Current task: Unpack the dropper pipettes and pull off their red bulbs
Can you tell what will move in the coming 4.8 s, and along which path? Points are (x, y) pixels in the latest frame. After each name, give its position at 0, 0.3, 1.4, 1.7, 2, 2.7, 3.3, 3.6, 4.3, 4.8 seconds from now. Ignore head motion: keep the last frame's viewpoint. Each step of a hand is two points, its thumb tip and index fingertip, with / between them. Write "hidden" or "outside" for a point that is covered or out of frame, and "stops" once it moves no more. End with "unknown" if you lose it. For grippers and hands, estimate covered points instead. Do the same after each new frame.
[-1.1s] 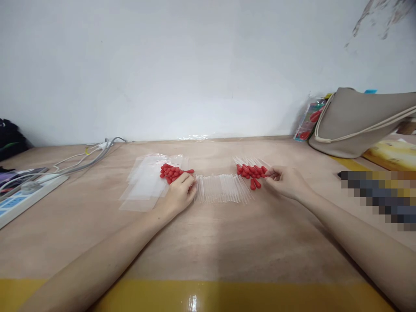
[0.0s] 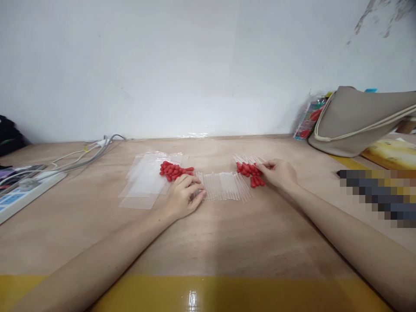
red rubber bulb: (260, 167) (261, 161) (222, 202) (224, 204) (229, 205) (276, 169) (266, 180) stops
clear glass pipette tube: hidden (251, 153) (216, 201) (217, 202) (219, 204) (201, 182) hidden hidden hidden hidden
red rubber bulb: hidden hidden (261, 170) (261, 170) (261, 170) (261, 170) (261, 170) (261, 170) (264, 157) (226, 193)
clear glass pipette tube: hidden hidden hidden hidden hidden hidden hidden hidden (251, 147) (213, 193)
left hand: (204, 192)/(204, 191) (204, 192)/(205, 189) (215, 201)/(218, 197) (214, 203)/(218, 201) (211, 204)/(215, 202) (198, 182)/(204, 181) (211, 193)/(211, 188) (211, 194)/(211, 189) (208, 190)/(211, 176) (214, 195)/(216, 192)
right hand: (258, 164)/(261, 168) (263, 160)/(262, 165) (223, 202)/(219, 198) (228, 205)/(221, 200) (236, 206)/(226, 200) (271, 175)/(273, 175) (263, 176)/(268, 181) (268, 165)/(272, 168) (265, 163)/(265, 161) (227, 197)/(225, 192)

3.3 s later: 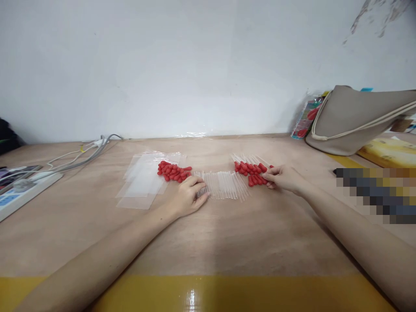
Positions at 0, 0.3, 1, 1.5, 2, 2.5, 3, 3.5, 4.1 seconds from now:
red rubber bulb: (258, 169) (258, 169) (262, 156) (224, 192) (222, 201) (224, 205) (227, 205) (268, 166) (266, 176)
clear glass pipette tube: hidden hidden (249, 146) (211, 193) (216, 199) (217, 202) (218, 205) (197, 174) (202, 183)
left hand: (208, 193)/(209, 187) (209, 194)/(209, 188) (206, 190)/(209, 176) (211, 194)/(214, 191) (214, 201)/(218, 197) (212, 204)/(216, 204) (211, 206)/(217, 206) (193, 181)/(201, 172) (202, 185)/(204, 175)
right hand: (261, 175)/(265, 180) (266, 164)/(270, 167) (263, 162)/(263, 160) (225, 197)/(223, 191) (222, 202)/(219, 200) (224, 205)/(220, 200) (232, 206)/(223, 202) (262, 166)/(263, 161) (265, 175)/(269, 175)

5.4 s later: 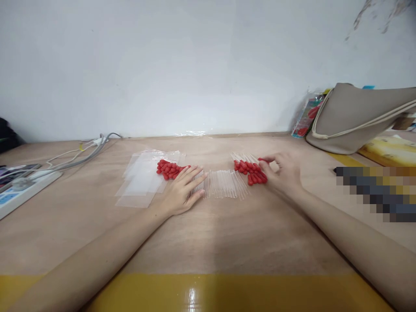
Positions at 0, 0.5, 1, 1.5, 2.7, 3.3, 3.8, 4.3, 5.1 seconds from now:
red rubber bulb: (265, 159) (225, 193) (221, 200) (251, 165) (265, 174) stops
clear glass pipette tube: (251, 155) (214, 193) (214, 199) (203, 182) hidden hidden hidden hidden hidden
red rubber bulb: (263, 167) (263, 167) (263, 167) hidden hidden (239, 172) (224, 194) (222, 200) (226, 205)
clear glass pipette tube: hidden (255, 160) (255, 160) hidden hidden (225, 172) (214, 195) (215, 199) (216, 205)
left hand: (202, 191)/(209, 175) (212, 194)/(215, 188) (213, 198)/(216, 194) (195, 186)/(200, 180) (208, 189)/(208, 184) (205, 187)/(211, 173) (212, 195)/(214, 191) (212, 200)/(214, 199) (211, 208)/(217, 206)
right hand: (263, 163)/(262, 162) (225, 194)/(224, 193) (223, 200)/(217, 196) (252, 176)/(247, 169) (262, 166)/(266, 170) (243, 175)/(244, 174) (221, 198)/(219, 188) (223, 201)/(220, 197) (232, 207)/(223, 203)

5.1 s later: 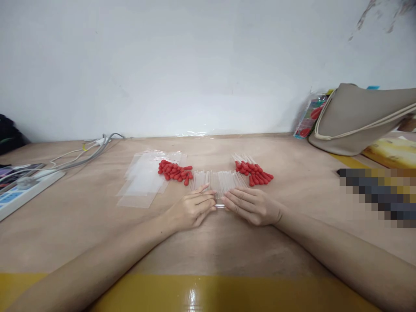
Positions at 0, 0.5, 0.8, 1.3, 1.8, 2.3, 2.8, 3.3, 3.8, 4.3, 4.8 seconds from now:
red rubber bulb: (227, 206) (262, 175) (277, 160) (269, 172) hidden hidden hidden hidden hidden hidden hidden
clear glass pipette tube: (218, 206) (204, 189) (203, 177) (209, 185) hidden hidden hidden hidden hidden hidden hidden
red rubber bulb: hidden hidden hidden hidden (258, 167) (260, 162) (227, 185) (223, 195) (226, 201) (257, 176) (275, 161)
clear glass pipette tube: hidden hidden hidden hidden hidden (249, 156) (215, 180) (216, 192) (219, 200) (211, 188) (207, 179)
left hand: (213, 209)/(218, 207) (199, 195)/(204, 192) (200, 183)/(209, 172) (212, 187)/(216, 186) (207, 202)/(214, 185) (209, 195)/(215, 182) (211, 188)/(217, 175) (218, 194)/(220, 192) (219, 200)/(220, 201) (209, 189)/(210, 186) (202, 179)/(208, 180)
right hand: (233, 208)/(224, 204) (248, 187)/(241, 180) (266, 160)/(272, 158) (265, 169)/(268, 174) (260, 168)/(260, 168) (263, 161)/(262, 165) (237, 186)/(233, 184) (224, 199)/(222, 191) (227, 202)/(222, 197) (251, 180)/(245, 174) (275, 163)/(275, 162)

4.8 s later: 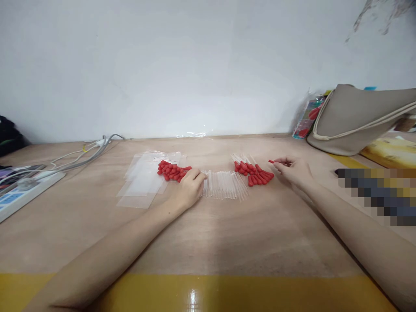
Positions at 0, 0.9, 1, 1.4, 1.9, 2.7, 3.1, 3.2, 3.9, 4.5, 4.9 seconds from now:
red rubber bulb: (274, 161) (269, 172) (269, 173) (270, 173) (271, 173) (271, 173) (271, 173) (271, 173) (271, 173) hidden hidden
red rubber bulb: hidden hidden hidden (260, 167) (261, 159) (233, 189) (229, 194) (229, 194) (230, 200) (275, 162) (265, 170)
clear glass pipette tube: hidden hidden hidden hidden (250, 150) (221, 188) (220, 194) (220, 194) (220, 199) (210, 169) (216, 181)
left hand: (202, 179)/(208, 180) (217, 190)/(215, 181) (216, 190)/(215, 180) (212, 188)/(212, 181) (211, 188)/(214, 175) (218, 192)/(218, 182) (219, 194)/(222, 192) (219, 195)/(221, 193) (219, 200)/(222, 199) (203, 178)/(211, 169) (212, 181)/(217, 183)
right hand: (274, 163)/(274, 162) (267, 167)/(268, 170) (267, 167)/(268, 169) (259, 164)/(265, 167) (256, 158)/(261, 162) (232, 190)/(230, 187) (228, 194)/(226, 191) (228, 195)/(226, 192) (234, 199)/(227, 197) (266, 161)/(265, 161) (264, 167)/(268, 169)

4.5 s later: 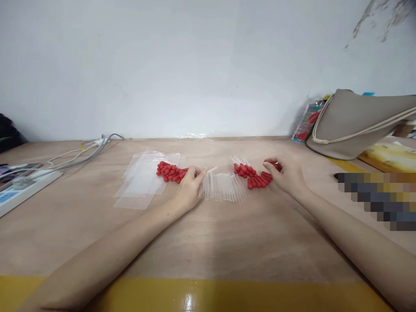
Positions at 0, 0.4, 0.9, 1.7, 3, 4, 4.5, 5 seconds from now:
red rubber bulb: (274, 165) (265, 173) (264, 177) hidden hidden hidden hidden hidden
clear glass pipette tube: (209, 171) (215, 183) hidden hidden hidden hidden hidden hidden
red rubber bulb: hidden hidden (253, 171) (252, 163) (228, 195) (260, 171) (273, 162) (264, 172)
clear glass pipette tube: hidden hidden hidden (240, 159) (221, 195) (207, 178) (212, 181) (217, 186)
left hand: (202, 180)/(210, 171) (211, 183)/(217, 185) (225, 198)/(225, 189) (221, 192)/(220, 181) (221, 194)/(222, 191) (205, 180)/(207, 180) (208, 179)/(215, 177) (225, 196)/(220, 179)
right hand: (265, 164)/(264, 163) (264, 170)/(268, 171) (261, 168)/(261, 170) (254, 164)/(251, 163) (228, 195)/(224, 193) (255, 177)/(250, 173) (272, 165)/(272, 161) (263, 173)/(265, 173)

